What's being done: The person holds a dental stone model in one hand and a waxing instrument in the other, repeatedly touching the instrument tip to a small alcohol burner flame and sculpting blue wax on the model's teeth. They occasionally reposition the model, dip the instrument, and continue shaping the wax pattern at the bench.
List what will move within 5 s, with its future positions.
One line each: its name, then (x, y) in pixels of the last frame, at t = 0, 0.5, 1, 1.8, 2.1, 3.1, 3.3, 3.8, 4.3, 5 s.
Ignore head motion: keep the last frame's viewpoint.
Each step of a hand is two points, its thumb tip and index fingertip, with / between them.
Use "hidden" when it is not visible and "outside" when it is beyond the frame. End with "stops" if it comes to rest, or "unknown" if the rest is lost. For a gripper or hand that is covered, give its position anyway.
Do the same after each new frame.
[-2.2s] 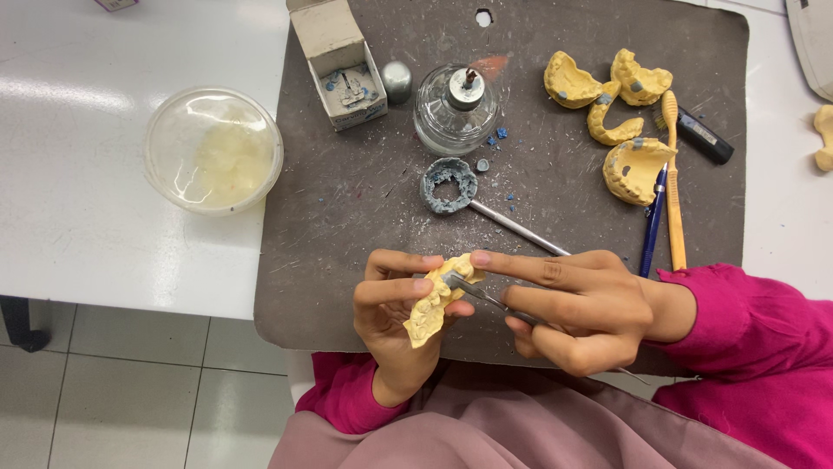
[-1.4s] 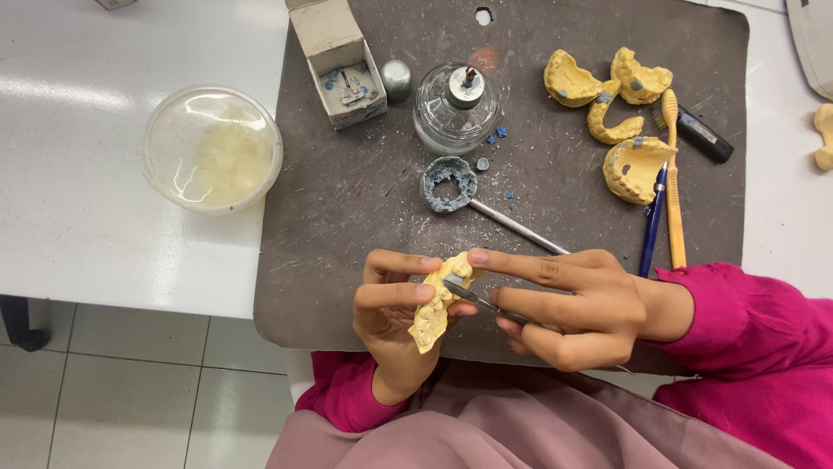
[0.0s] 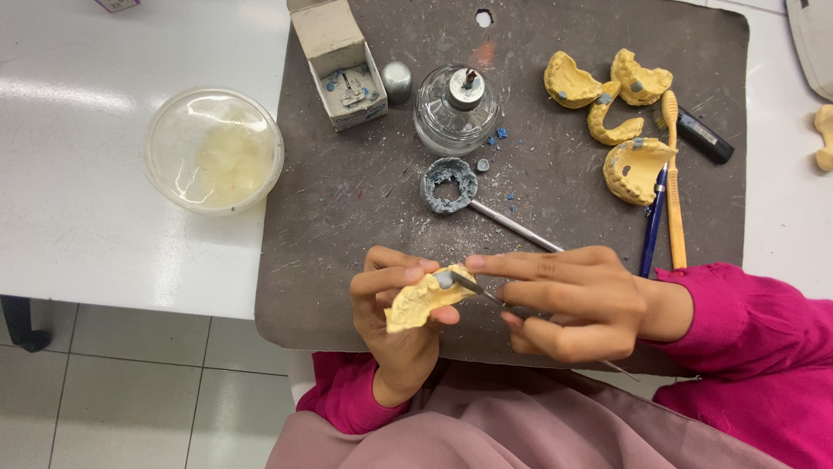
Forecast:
yellow partial dental model with blue wax: (428, 297) (418, 259) (422, 253) (421, 249) (418, 240) (411, 251) (359, 239) (390, 177) (420, 186) (410, 182)
metal waxing instrument: (544, 327) (567, 155) (564, 145) (560, 140) (559, 141) (569, 161) (557, 137) (533, 139) (533, 132) (546, 130)
left hand: (458, 314)/(411, 270) (407, 276)/(401, 206) (409, 260)/(377, 196) (415, 259)/(374, 197) (432, 264)/(368, 196) (439, 284)/(363, 190) (383, 286)/(309, 154) (406, 223)/(390, 107) (421, 235)/(431, 135) (413, 229)/(423, 131)
right hand: (501, 305)/(542, 316) (544, 150)/(563, 134) (548, 140)/(567, 127) (545, 133)/(576, 125) (545, 136)/(573, 126) (538, 171)/(539, 162) (543, 134)/(527, 141) (550, 115)/(516, 146) (545, 109)/(517, 141) (582, 93)/(548, 125)

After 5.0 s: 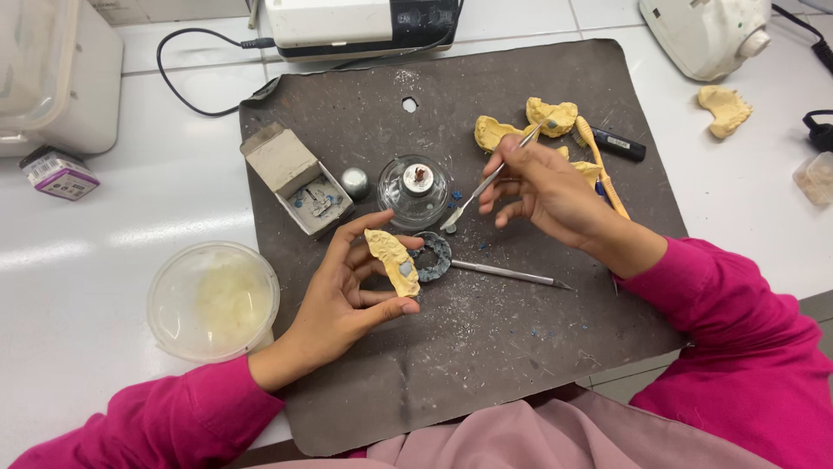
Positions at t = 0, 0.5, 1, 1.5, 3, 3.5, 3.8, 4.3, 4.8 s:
metal waxing instrument: (492, 176) (520, 172) (518, 223) (533, 253) stops
left hand: (409, 302)/(390, 214) (412, 313)/(397, 227) stops
right hand: (511, 140)/(492, 170) (513, 170)/(511, 170) (505, 226)/(504, 221) (494, 270)/(492, 259) (494, 276)/(491, 258) stops

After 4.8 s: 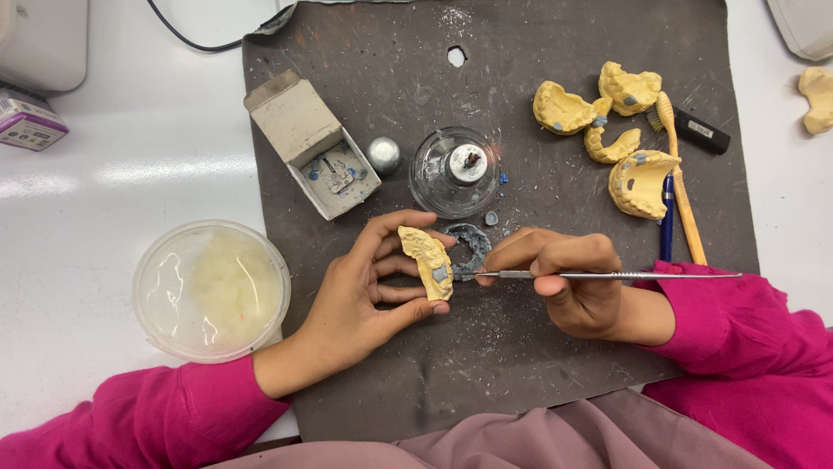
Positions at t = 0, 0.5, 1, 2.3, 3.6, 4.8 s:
metal waxing instrument: (597, 275) (580, 149) (566, 148) (537, 156) (592, 243) (593, 248)
right hand: (548, 290)/(541, 268) (591, 137)/(590, 141) (582, 133)/(573, 139) (531, 145)/(526, 166) (543, 252)/(539, 241) (542, 259)/(537, 246)

